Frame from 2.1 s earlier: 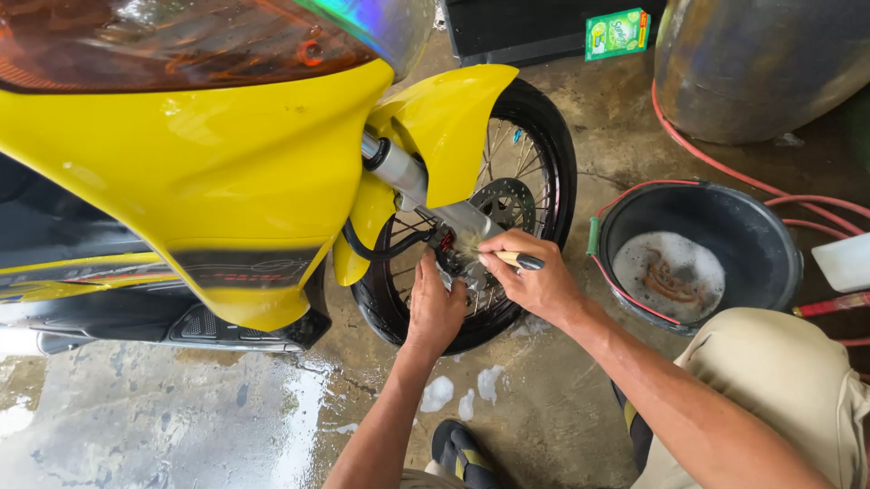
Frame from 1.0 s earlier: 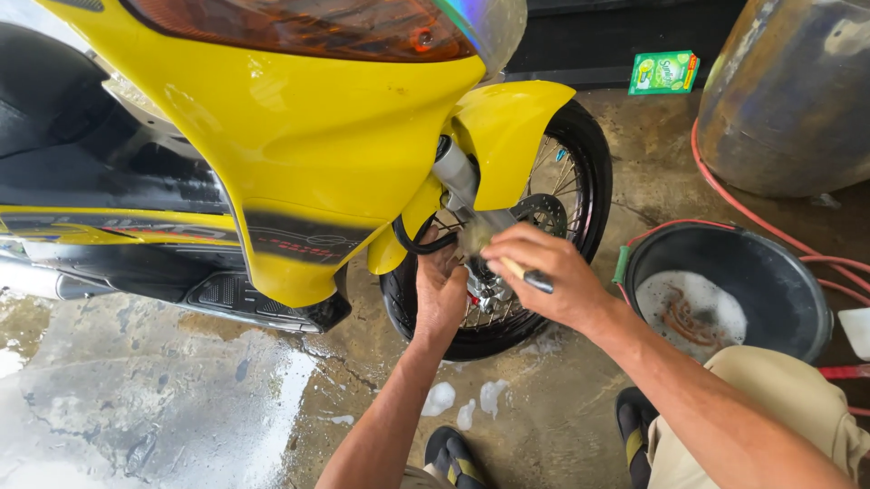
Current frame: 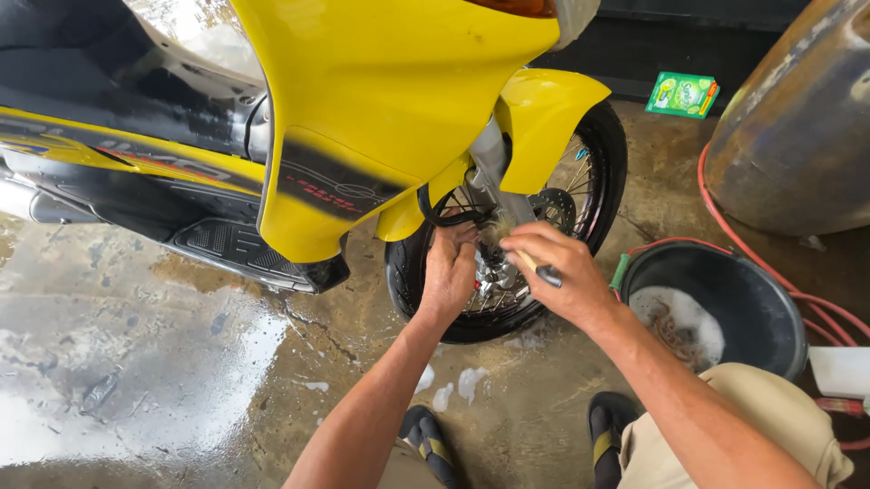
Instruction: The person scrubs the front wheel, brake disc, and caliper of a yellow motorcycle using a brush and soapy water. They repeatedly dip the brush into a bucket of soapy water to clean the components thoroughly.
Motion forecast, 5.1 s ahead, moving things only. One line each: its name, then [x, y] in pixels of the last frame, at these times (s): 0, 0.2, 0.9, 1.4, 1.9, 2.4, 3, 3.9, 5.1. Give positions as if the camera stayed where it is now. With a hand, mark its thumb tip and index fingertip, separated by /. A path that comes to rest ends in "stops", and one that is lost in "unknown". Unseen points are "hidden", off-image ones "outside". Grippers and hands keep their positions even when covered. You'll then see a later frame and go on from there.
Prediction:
small wooden paintbrush with black handle tip: [523, 257] [521, 270] [538, 251] [530, 260] [539, 265] [612, 206] [597, 257] [608, 229] [537, 264]
left hand: [464, 251]/[464, 220] [470, 251]/[474, 232] [473, 258]/[468, 235] [478, 264]/[472, 238] [487, 283]/[483, 262] [519, 298]/[526, 266] [565, 281]/[564, 273] [541, 306]/[542, 288] [483, 266]/[480, 236]
right hand: [517, 258]/[503, 249] [512, 275]/[496, 268] [530, 255]/[517, 247] [526, 271]/[519, 264] [538, 276]/[542, 273] [608, 227]/[603, 215] [598, 271]/[611, 270] [606, 243]/[595, 229] [530, 270]/[522, 272]

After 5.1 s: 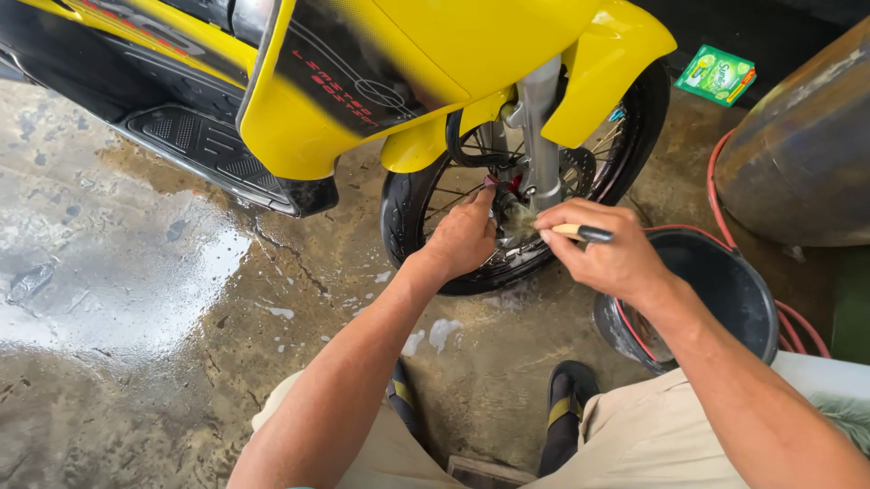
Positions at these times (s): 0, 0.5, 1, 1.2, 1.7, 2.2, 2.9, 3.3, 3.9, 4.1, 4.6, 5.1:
small wooden paintbrush with black handle tip: [560, 227] [565, 225] [580, 211] [561, 226] [568, 221] [580, 206] [572, 219] [561, 217] [569, 221] [577, 220] [567, 234] [543, 261]
right hand: [550, 233]/[541, 232] [555, 227]/[547, 231] [574, 215]/[568, 214] [554, 232]/[547, 232] [552, 223]/[546, 226] [575, 211]/[566, 210] [562, 221]/[550, 220] [558, 222]/[545, 219] [557, 227]/[551, 223] [564, 223]/[554, 218] [567, 241]/[559, 244] [537, 257]/[527, 261]

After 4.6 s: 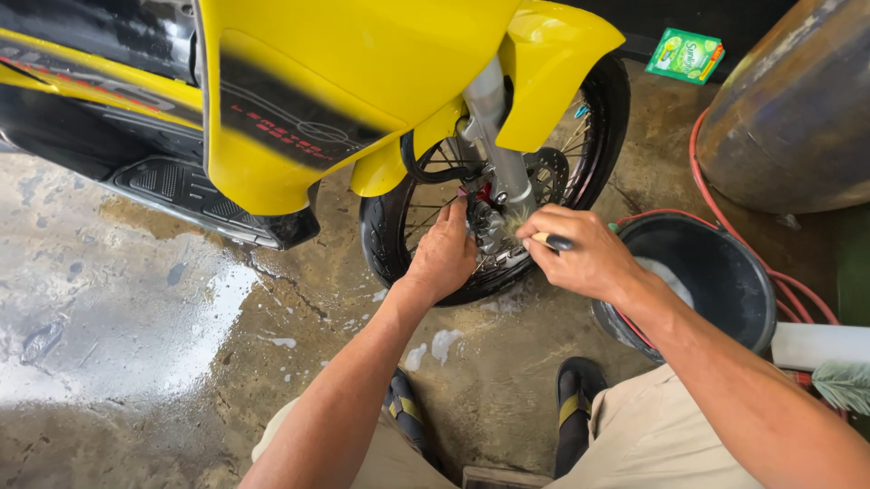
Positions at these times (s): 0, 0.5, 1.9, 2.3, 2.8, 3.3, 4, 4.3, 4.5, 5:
small wooden paintbrush with black handle tip: [536, 236] [517, 264] [497, 297] [482, 303] [482, 303] [481, 296] [464, 290] [456, 292] [444, 283] [443, 281]
left hand: [467, 242]/[462, 205] [459, 241]/[463, 205] [460, 239]/[463, 203] [461, 241]/[466, 204] [460, 239]/[467, 204] [457, 236]/[468, 204] [448, 241]/[455, 220] [438, 238]/[449, 214] [440, 230]/[448, 205] [460, 221]/[463, 208]
right hand: [536, 243]/[528, 247] [512, 261]/[502, 266] [498, 311]/[494, 296] [491, 302]/[479, 291] [496, 316]/[479, 295] [493, 309]/[481, 290] [475, 302]/[467, 288] [465, 298]/[458, 290] [458, 278]/[452, 271] [457, 281]/[455, 274]

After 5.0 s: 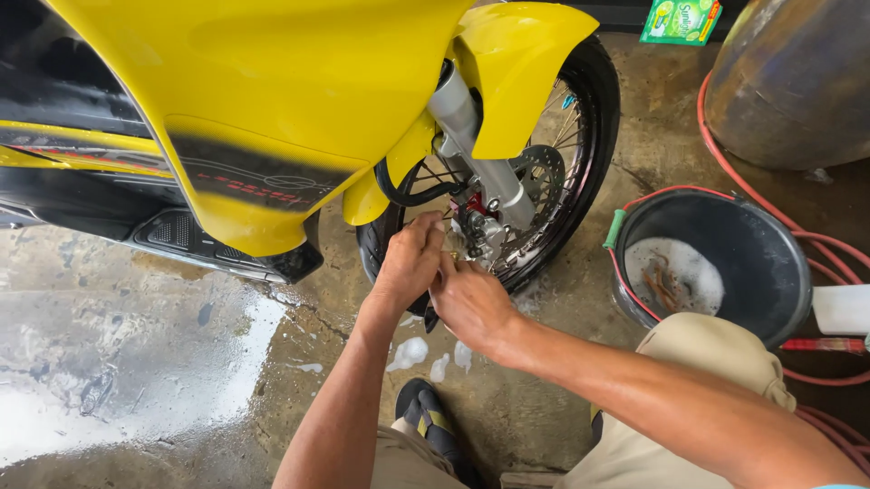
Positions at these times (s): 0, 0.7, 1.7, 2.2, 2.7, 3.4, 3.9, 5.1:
small wooden paintbrush with black handle tip: [438, 289] [482, 270] [489, 237] [493, 236] [490, 214] [515, 220] [524, 227] [546, 249]
left hand: [439, 231]/[444, 216] [438, 234]/[447, 204] [445, 232]/[441, 202] [448, 235]/[443, 205] [453, 239]/[442, 205] [464, 252]/[446, 212] stops
right hand: [451, 288]/[450, 280] [484, 279]/[470, 274] [482, 230]/[467, 226] [490, 231]/[474, 227] [488, 218]/[475, 216] [511, 230]/[499, 228] [513, 234]/[504, 229] [536, 244]/[531, 238]

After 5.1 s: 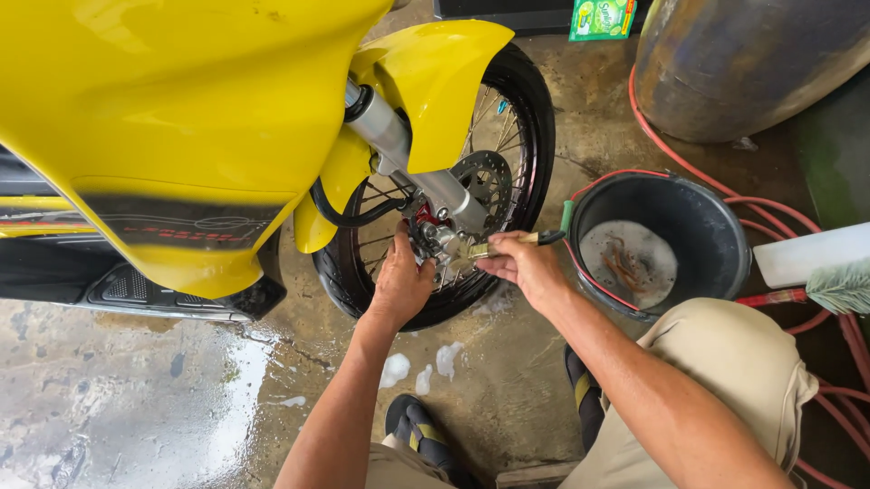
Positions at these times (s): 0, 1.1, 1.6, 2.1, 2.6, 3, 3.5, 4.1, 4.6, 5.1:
small wooden paintbrush with black handle tip: [506, 246] [514, 235] [506, 248] [489, 272] [502, 258] [506, 253] stops
left hand: [430, 266]/[402, 226] [428, 267]/[400, 228] [428, 269]/[400, 230] [429, 269]/[400, 229] [429, 269]/[399, 228] [429, 270]/[399, 230] [430, 270]/[400, 230] [431, 269]/[400, 229] [428, 269]/[398, 231] [436, 289]/[405, 251]
right hand: [494, 243]/[490, 237] [504, 233]/[500, 228] [498, 246]/[494, 242] [484, 262]/[479, 261] [494, 252]/[493, 248] [502, 249]/[501, 240] [499, 249]/[501, 244] [497, 256]/[496, 248] [500, 249]/[498, 243] [500, 250]/[497, 241]

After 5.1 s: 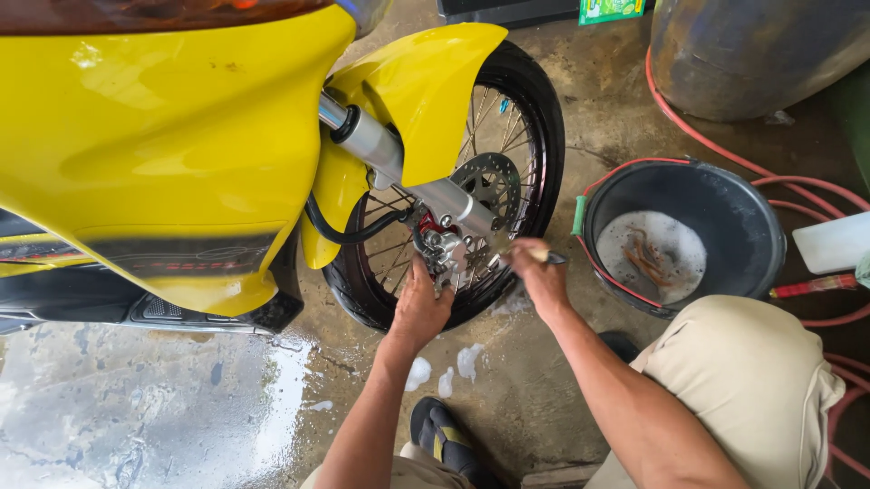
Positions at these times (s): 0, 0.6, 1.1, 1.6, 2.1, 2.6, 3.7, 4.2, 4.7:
small wooden paintbrush with black handle tip: [523, 254] [496, 272] [526, 254] [508, 257] [514, 252] [539, 241] [544, 241] [541, 194] [540, 219]
right hand: [513, 248]/[509, 239] [486, 271]/[482, 262] [517, 253]/[514, 246] [500, 252]/[498, 244] [511, 249]/[512, 241] [532, 234]/[534, 229] [541, 237]/[542, 230] [521, 188]/[520, 178] [531, 216]/[530, 208]

